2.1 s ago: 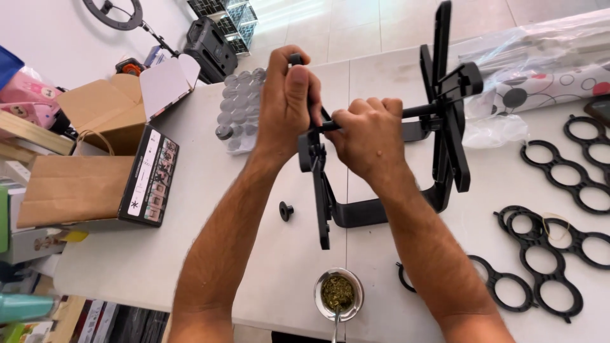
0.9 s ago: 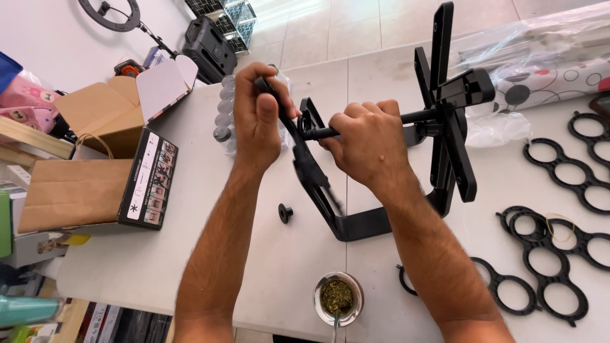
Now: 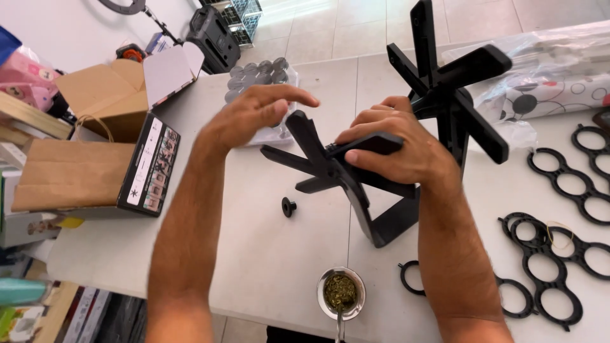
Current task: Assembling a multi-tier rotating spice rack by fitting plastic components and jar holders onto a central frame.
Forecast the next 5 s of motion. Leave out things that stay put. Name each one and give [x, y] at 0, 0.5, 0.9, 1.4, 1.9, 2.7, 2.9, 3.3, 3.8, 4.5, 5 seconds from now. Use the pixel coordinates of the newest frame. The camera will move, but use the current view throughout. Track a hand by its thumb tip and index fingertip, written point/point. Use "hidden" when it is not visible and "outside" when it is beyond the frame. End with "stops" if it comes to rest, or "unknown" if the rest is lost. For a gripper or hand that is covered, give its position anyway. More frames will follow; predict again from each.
black spice rack frame with spoked wheels: [396, 143] [379, 147] [372, 147] [350, 142] [355, 135] [347, 126] [340, 124] [328, 123] [325, 118] [324, 109] [321, 113]
left hand: [291, 103]/[316, 104] [304, 165]/[314, 144] [316, 187]/[314, 155] [319, 174]/[287, 151] [329, 170]/[278, 144] [310, 149]/[269, 148] [310, 160]/[275, 153] [324, 160]/[282, 155] [327, 151]/[294, 151] [337, 163]/[276, 114] [330, 178]/[293, 129]
right hand: [344, 158]/[337, 142] [373, 168]/[357, 150] [365, 174]/[353, 156] [354, 176]/[377, 177] [369, 172]/[382, 176] [366, 169]/[384, 168] [361, 171]/[384, 170] [352, 163]/[368, 165] [348, 152]/[379, 162] [324, 138]/[353, 154] [288, 148]/[311, 161]

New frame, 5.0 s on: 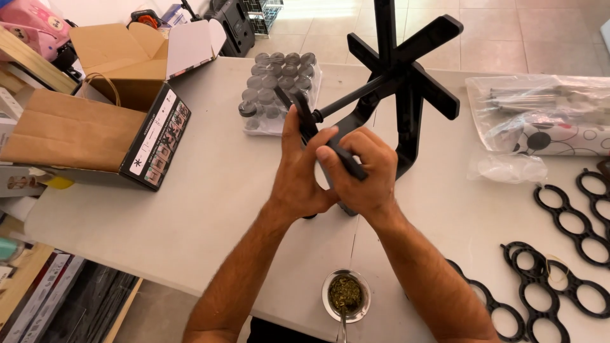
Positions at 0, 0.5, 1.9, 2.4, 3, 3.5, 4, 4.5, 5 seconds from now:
black spice rack frame with spoked wheels: [360, 114] [358, 144] [358, 159] [367, 161] [370, 155] [374, 153] [380, 156] [385, 158] [392, 152]
left hand: [354, 180]/[329, 126] [312, 162]/[300, 154] [295, 155]/[287, 146] [319, 160]/[316, 139] [312, 162]/[305, 118] [322, 170]/[317, 130] [327, 177]/[320, 130] [330, 184]/[322, 135] [332, 187]/[318, 111]
right hand: [324, 144]/[343, 160] [328, 138]/[326, 113] [339, 148]/[335, 156] [332, 148]/[331, 147] [340, 143]/[339, 135] [345, 141]/[342, 137] [338, 149]/[346, 136] [339, 146]/[352, 137] [346, 145]/[358, 134]

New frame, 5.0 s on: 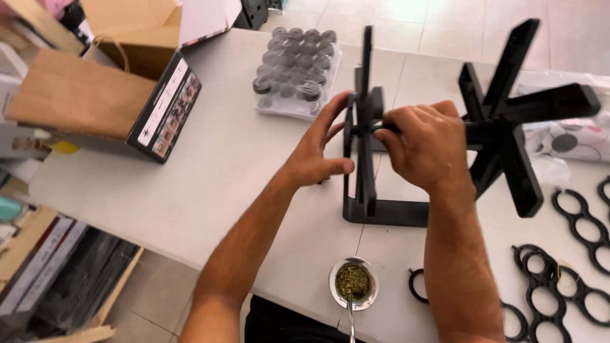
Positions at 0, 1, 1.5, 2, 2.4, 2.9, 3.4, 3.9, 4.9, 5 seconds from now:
black spice rack frame with spoked wheels: [424, 143] [426, 143] [427, 143] [427, 148] [431, 143] [429, 143] [430, 142] [447, 139] [442, 132] [439, 135]
small black screw knob: hidden hidden hidden hidden hidden [315, 168] [352, 124] [369, 115] [371, 103] [372, 105]
left hand: [356, 175]/[347, 92] [361, 175]/[355, 94] [375, 172]/[356, 108] [363, 166]/[359, 132] [334, 143]/[334, 123] [319, 172]/[311, 173] [354, 131]/[352, 122] [362, 117]/[366, 97] [369, 114]/[372, 92] [370, 115]/[372, 93]
right hand: [374, 131]/[387, 120] [375, 126]/[387, 122] [380, 124]/[408, 130] [388, 122]/[401, 127] [389, 121]/[404, 123] [389, 124]/[400, 125] [387, 122]/[401, 123] [403, 127]/[417, 109] [395, 115]/[408, 109] [397, 115]/[407, 107]

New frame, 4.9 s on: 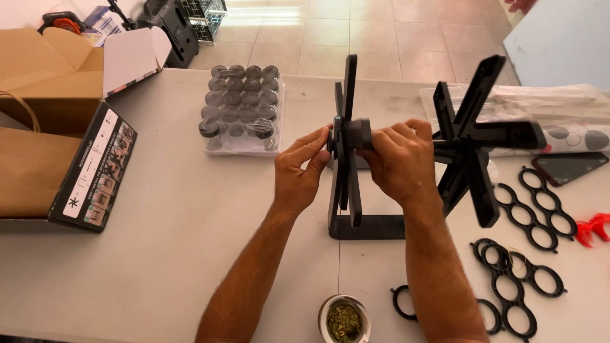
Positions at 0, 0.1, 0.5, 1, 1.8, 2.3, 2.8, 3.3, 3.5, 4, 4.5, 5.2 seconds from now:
black spice rack frame with spoked wheels: [400, 157] [397, 160] [394, 160] [399, 165] [394, 162] [394, 162] [393, 162] [400, 163] [399, 162] [386, 165] [398, 163] [355, 158]
small black screw knob: [331, 140] [332, 141] [319, 143] [310, 152] [312, 155] [311, 156] [307, 155] [310, 155] [310, 156] [350, 227] stops
left hand: [330, 149]/[329, 128] [331, 150]/[329, 128] [327, 149]/[325, 127] [323, 150]/[324, 127] [328, 154]/[327, 132] [329, 157]/[326, 135] [328, 156]/[326, 135] [335, 158]/[330, 140] [334, 157]/[329, 138] [315, 148]/[315, 125] [324, 243]/[321, 201] [298, 255]/[310, 212]
right hand: [355, 146]/[365, 139] [356, 146]/[363, 137] [354, 149]/[365, 142] [363, 151]/[373, 139] [368, 147]/[367, 143] [356, 143]/[360, 143] [356, 142]/[359, 145] [381, 127]/[382, 142] [373, 149]/[375, 148] [370, 178]/[363, 131] [483, 178]/[472, 171] [416, 233]/[423, 202]

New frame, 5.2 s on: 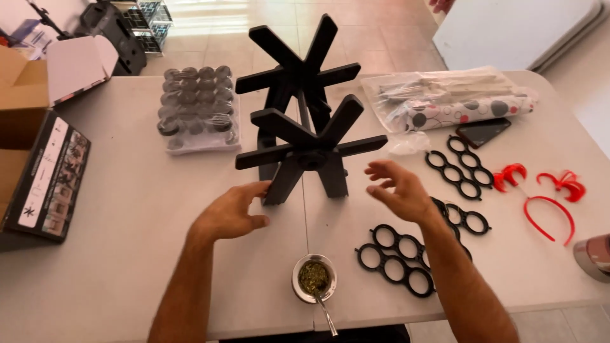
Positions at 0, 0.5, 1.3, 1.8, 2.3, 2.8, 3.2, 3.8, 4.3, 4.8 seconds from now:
black spice rack frame with spoked wheels: [305, 129] [329, 137] [338, 138] [323, 135] [317, 145] [303, 140] [306, 139] [315, 142] stops
black three-ring jar holder: [444, 232] [444, 232] [444, 232] [444, 232] [444, 232] [445, 233] [463, 230] [517, 162] [309, 61] [331, 85]
left hand: [267, 221]/[273, 184] [247, 161]/[239, 143] [288, 126]/[265, 82] [256, 202]/[246, 152] [290, 213]/[270, 177] [266, 201]/[260, 184] [270, 201]/[259, 177] [235, 179]/[229, 157] [253, 120]/[222, 49] [305, 63]/[307, 71]
right hand: [366, 191]/[369, 164] [364, 159]/[358, 158] [311, 132]/[316, 136] [305, 134]/[301, 123] [485, 196]/[489, 185] [430, 228]/[450, 224] [462, 226]/[458, 218] [531, 133]/[496, 121] [300, 105]/[291, 62] [358, 119]/[344, 67]

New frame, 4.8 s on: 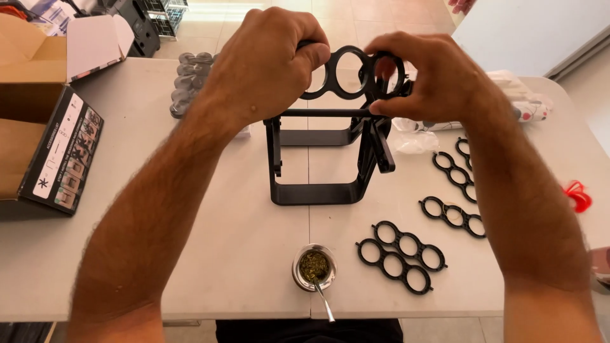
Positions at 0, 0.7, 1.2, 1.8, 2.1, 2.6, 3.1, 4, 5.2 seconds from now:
black three-ring jar holder: [350, 72] [346, 92] [348, 95] [348, 96] [346, 95] [343, 96] [342, 95] [358, 101] [358, 101]
left hand: [327, 47]/[328, 56] [357, 107]/[344, 82] [361, 113]/[341, 94] [361, 126]/[366, 50] [294, 128]/[302, 63] [294, 112]/[281, 88] [301, 110]/[285, 60] [270, 176]/[263, 153] [291, 167]/[281, 145]
right hand: [373, 109]/[364, 55] [391, 115]/[398, 79] [389, 119]/[397, 85] [392, 133]/[405, 51] [334, 130]/[331, 65] [303, 120]/[304, 74] [302, 122]/[301, 71] [456, 187]/[463, 182] [483, 184]/[472, 177]

